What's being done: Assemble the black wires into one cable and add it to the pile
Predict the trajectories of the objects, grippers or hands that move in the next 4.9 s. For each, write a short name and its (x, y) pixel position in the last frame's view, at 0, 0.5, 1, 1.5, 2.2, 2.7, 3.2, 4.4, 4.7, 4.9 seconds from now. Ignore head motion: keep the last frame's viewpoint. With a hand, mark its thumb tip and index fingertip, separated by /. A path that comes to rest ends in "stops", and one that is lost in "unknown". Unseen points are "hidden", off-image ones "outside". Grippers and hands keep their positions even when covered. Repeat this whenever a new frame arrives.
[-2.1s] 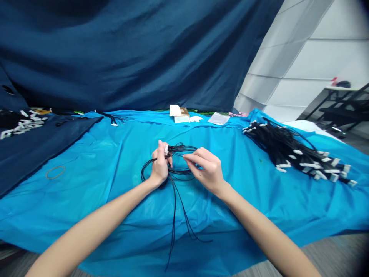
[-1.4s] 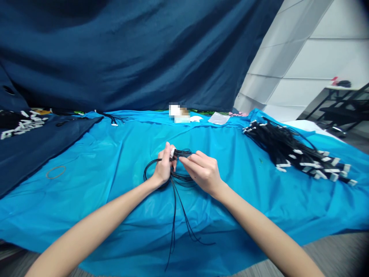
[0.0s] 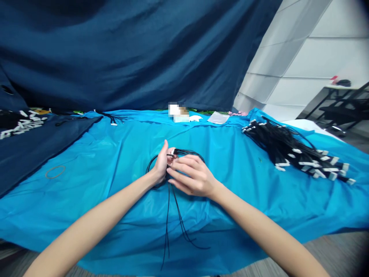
right hand: (173, 179)/(169, 172) (175, 176)/(170, 174) (171, 175)/(168, 174) (170, 174)/(168, 174) (171, 175)/(168, 174) (171, 173)/(167, 172) (181, 157)/(177, 156) (185, 158)/(183, 159) stops

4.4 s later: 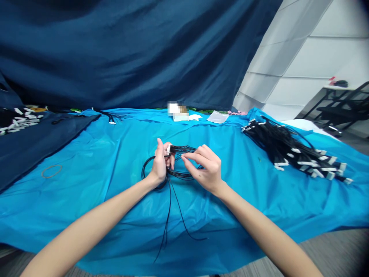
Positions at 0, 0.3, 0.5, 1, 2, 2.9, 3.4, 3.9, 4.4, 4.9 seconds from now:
right hand: (185, 157)/(183, 159) (184, 158)/(182, 159) (184, 158)/(182, 160) (183, 158)/(182, 161) (172, 177)/(168, 175) (201, 139)/(199, 137) (185, 157)/(182, 158) (183, 158)/(182, 162) (183, 161)/(180, 161) (183, 162)/(179, 158)

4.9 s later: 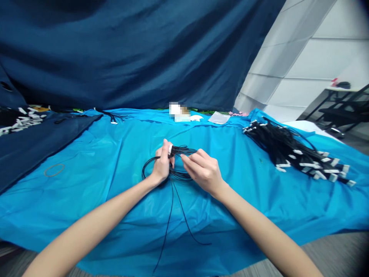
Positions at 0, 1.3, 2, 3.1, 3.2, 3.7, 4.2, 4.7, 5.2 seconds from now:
black wire cable with white connectors: (174, 169) (172, 166) (172, 165) (174, 170) (174, 170) (173, 171) (175, 175) (168, 162) (175, 164)
left hand: (166, 140)/(173, 158) (161, 136)/(173, 153) (160, 136)/(172, 153) (160, 139)/(174, 157) (161, 139)/(174, 157) (161, 140)/(175, 156) (166, 142)/(178, 160) (156, 134)/(166, 151) unknown
right hand: (185, 162)/(181, 159) (174, 181)/(168, 180) (192, 150)/(187, 147) (187, 160)/(184, 160) (187, 160)/(184, 160) (186, 159)/(184, 163) (183, 163)/(180, 161) (173, 182)/(165, 182) (208, 135)/(205, 127)

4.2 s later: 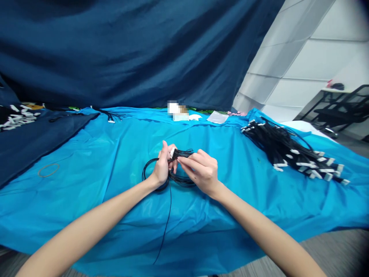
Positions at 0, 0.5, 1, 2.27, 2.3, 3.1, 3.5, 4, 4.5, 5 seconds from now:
black wire cable with white connectors: (174, 175) (166, 162) (174, 164) (173, 169) (173, 169) (174, 172) (173, 171) (178, 174) (181, 168) (193, 149)
left hand: (165, 141)/(177, 160) (154, 133)/(164, 151) unknown
right hand: (181, 163)/(179, 161) (172, 183)/(164, 182) (207, 134)/(204, 126) (183, 158)/(181, 162) (183, 158)/(181, 162) (182, 160)/(179, 162) (182, 160)/(178, 162) (184, 152)/(184, 145) (190, 144)/(186, 147) (219, 129)/(212, 125)

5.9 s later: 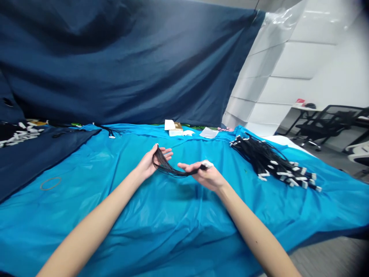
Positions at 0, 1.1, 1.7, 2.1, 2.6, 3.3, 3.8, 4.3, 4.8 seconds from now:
black wire cable with white connectors: (176, 172) (162, 170) (157, 176) (159, 170) (171, 159) (179, 179) (180, 182) (180, 181) (178, 175)
left hand: (158, 147)/(164, 150) (159, 154)/(169, 157) (155, 150)/(156, 155) (147, 142)/(144, 153) (153, 147)/(156, 154) (172, 155)/(164, 170) (177, 159)/(168, 172) (174, 158)/(176, 167) (163, 149)/(163, 163)
right hand: (198, 173)/(189, 169) (178, 187)/(165, 187) (168, 198)/(158, 198) (167, 190)/(163, 180) (193, 152)/(187, 149) (188, 159)/(184, 169) (186, 162)/(184, 173) (187, 159)/(184, 169) (199, 149)/(196, 163)

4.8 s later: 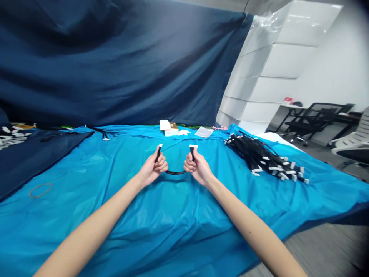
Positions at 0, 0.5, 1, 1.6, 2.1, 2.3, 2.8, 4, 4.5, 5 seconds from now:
black wire cable with white connectors: (175, 173) (176, 186) (176, 187) (175, 185) (174, 173) (174, 169) (173, 155) (209, 140) (231, 136) (251, 132)
left hand: (159, 148)/(159, 162) (171, 160)/(171, 169) (178, 182)/(175, 190) (178, 180)/(175, 187) (161, 152)/(168, 155) (153, 148)/(166, 156) (170, 170)/(168, 168) (165, 157)/(167, 158) (164, 159)/(167, 163) (165, 159)/(167, 162)
right hand: (195, 147)/(192, 160) (185, 162)/(190, 177) (179, 181)/(183, 193) (176, 180)/(178, 191) (185, 155)/(181, 158) (186, 154)/(182, 154) (188, 163)/(178, 157) (236, 137)/(235, 138) unknown

